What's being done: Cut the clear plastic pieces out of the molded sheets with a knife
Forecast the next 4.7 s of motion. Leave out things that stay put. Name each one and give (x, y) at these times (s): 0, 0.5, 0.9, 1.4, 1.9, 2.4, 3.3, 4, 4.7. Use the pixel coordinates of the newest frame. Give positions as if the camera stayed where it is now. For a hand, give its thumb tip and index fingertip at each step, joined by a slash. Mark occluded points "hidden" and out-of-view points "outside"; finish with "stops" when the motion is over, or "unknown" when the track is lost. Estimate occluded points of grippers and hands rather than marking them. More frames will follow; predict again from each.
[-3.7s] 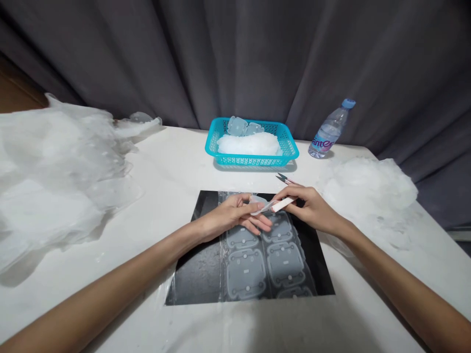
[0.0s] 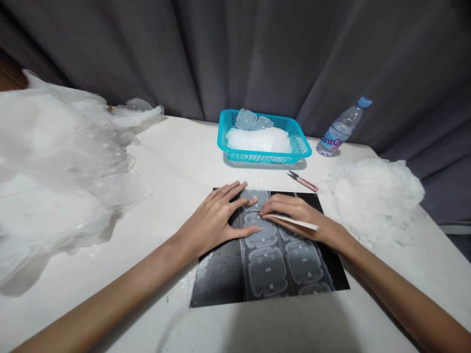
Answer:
white-handled craft knife: (290, 221) (297, 216) (285, 225) (291, 232) (318, 190) (329, 196) (294, 218) (299, 206) (282, 214)
clear plastic piece: (255, 200) (255, 200) (255, 200) (255, 200) (266, 187) (252, 201) (255, 198) (257, 200) (260, 230)
left hand: (259, 231)/(255, 200) (259, 231)/(254, 199) (259, 229)/(252, 199) (259, 214)/(249, 218) (255, 210)/(245, 214) (263, 208)/(261, 208) (269, 209)/(266, 206) (266, 206)/(270, 198) (277, 225)/(272, 225)
right hand: (271, 219)/(262, 221) (272, 217)/(266, 219) (261, 215)/(252, 208) (263, 218)/(257, 214) (286, 180)/(283, 186) (288, 198)/(278, 202) (272, 209)/(274, 213) (276, 203)/(275, 202) (272, 205)/(267, 210)

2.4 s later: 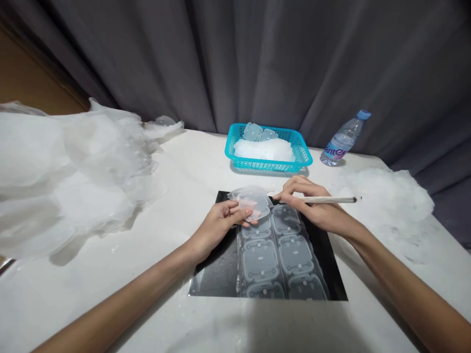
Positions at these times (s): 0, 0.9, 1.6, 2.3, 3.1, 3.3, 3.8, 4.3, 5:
white-handled craft knife: (320, 200) (289, 221) (293, 209) (280, 217) (275, 220) (277, 225) (280, 201) (331, 185) (288, 223)
clear plastic piece: (251, 203) (254, 201) (256, 202) (256, 229) (258, 239) (259, 244) (260, 234) (259, 230) (254, 228)
left hand: (259, 209)/(259, 210) (264, 210)/(263, 208) (262, 208)/(267, 201) (270, 225)/(267, 226) (265, 227)/(268, 232) (264, 233)/(267, 241) (261, 234)/(263, 234) (257, 234)/(265, 227) (263, 226)/(260, 227)
right hand: (281, 200)/(274, 205) (268, 211)/(270, 215) (271, 205)/(271, 204) (270, 209)/(265, 213) (263, 220)/(266, 224) (271, 228)/(271, 232) (272, 199)/(272, 198) (295, 185)/(287, 175) (270, 223)/(270, 226)

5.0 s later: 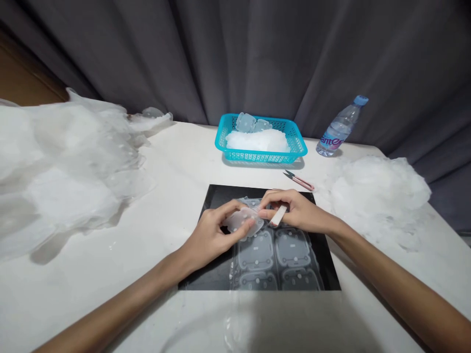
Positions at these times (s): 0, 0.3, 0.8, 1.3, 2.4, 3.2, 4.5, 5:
white-handled craft knife: (278, 216) (277, 220) (285, 192) (287, 225) (282, 227) (276, 227) (295, 128) (316, 180)
clear plastic piece: (242, 223) (247, 227) (244, 214) (249, 210) (249, 218) (245, 215) (283, 115) hidden
left hand: (252, 220)/(250, 221) (255, 227)/(259, 225) (247, 209)/(245, 211) (247, 213)/(247, 211) (246, 218)/(250, 217) (245, 203)/(244, 206) (256, 250)/(264, 215) (248, 253)/(254, 215)
right hand: (258, 216)/(260, 220) (261, 218)/(263, 223) (271, 179)/(268, 169) (262, 214)/(264, 212) (257, 216)/(253, 214) (257, 226)/(247, 195) (292, 113)/(293, 120) (301, 165)/(285, 174)

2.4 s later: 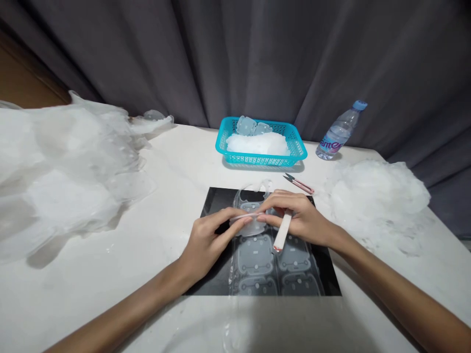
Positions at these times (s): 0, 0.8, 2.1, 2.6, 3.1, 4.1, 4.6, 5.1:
white-handled craft knife: (283, 231) (277, 231) (296, 132) (318, 184) (317, 233) (313, 257) (311, 258) (320, 247)
clear plastic piece: (249, 222) (245, 218) (284, 119) hidden hidden hidden hidden hidden
left hand: (247, 222)/(251, 220) (246, 206)/(245, 210) (257, 254)/(265, 218) (248, 257)/(254, 218) (273, 236)/(277, 215) (277, 240)/(279, 219) (277, 240)/(279, 218) (278, 240)/(280, 214)
right hand: (258, 220)/(254, 217) (257, 229)/(248, 198) (293, 117)/(294, 124) (302, 169)/(286, 178) (291, 230)/(287, 230) (285, 233)/(280, 236) (287, 234)/(279, 236) (291, 235)/(284, 235)

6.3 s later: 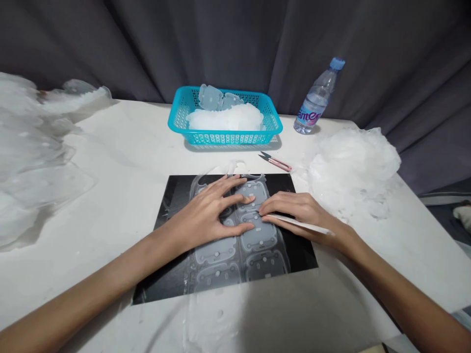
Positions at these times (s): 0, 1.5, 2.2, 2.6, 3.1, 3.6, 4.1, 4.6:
white-handled craft knife: (296, 224) (283, 231) (308, 203) (334, 224) (293, 222) (287, 222) (295, 207) (301, 214)
clear plastic piece: (252, 194) (252, 194) (254, 182) (243, 194) (247, 199) (247, 204) (249, 205) (251, 208)
left hand: (251, 228)/(252, 200) (253, 229)/(252, 195) (246, 203)/(237, 183) (254, 193)/(248, 202) (260, 204)/(258, 203) (263, 207)/(252, 206) (260, 213)/(261, 206) (263, 216)/(264, 209)
right hand: (268, 222)/(259, 220) (255, 219)/(248, 211) (272, 183)/(263, 181) (278, 203)/(254, 203) (264, 206)/(262, 209) (264, 208)/(264, 214) (270, 202)/(262, 201) (269, 206)/(259, 202)

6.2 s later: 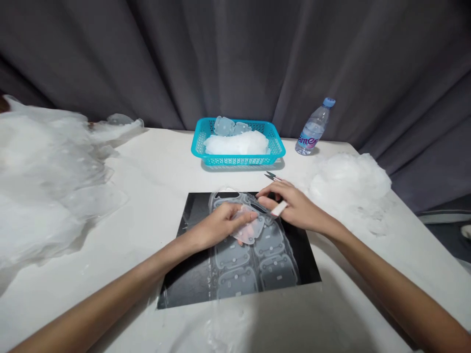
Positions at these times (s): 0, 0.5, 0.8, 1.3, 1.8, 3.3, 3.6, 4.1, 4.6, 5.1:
white-handled craft knife: (277, 210) (261, 196) (265, 198) (267, 188) (270, 196) (285, 208) (284, 208) (279, 203) (268, 186) (274, 187)
clear plastic piece: (249, 225) (258, 228) (259, 227) (254, 223) (257, 223) (260, 215) (259, 216) (256, 216) (249, 215) (251, 202)
left hand: (265, 214)/(255, 231) (261, 217)/(250, 238) (262, 219)/(254, 239) (259, 214)/(253, 230) (262, 217)/(260, 225) (254, 212)/(263, 212) (254, 210)/(264, 213) (251, 205)/(249, 221) (251, 203)/(250, 210) (244, 198)/(242, 194)
right hand: (261, 202)/(261, 204) (253, 206)/(256, 213) (254, 213)/(256, 215) (257, 197)/(262, 204) (262, 207)/(260, 210) (269, 211)/(260, 205) (268, 210)/(265, 206) (266, 207)/(259, 202) (253, 206)/(252, 204) (259, 190)/(261, 190)

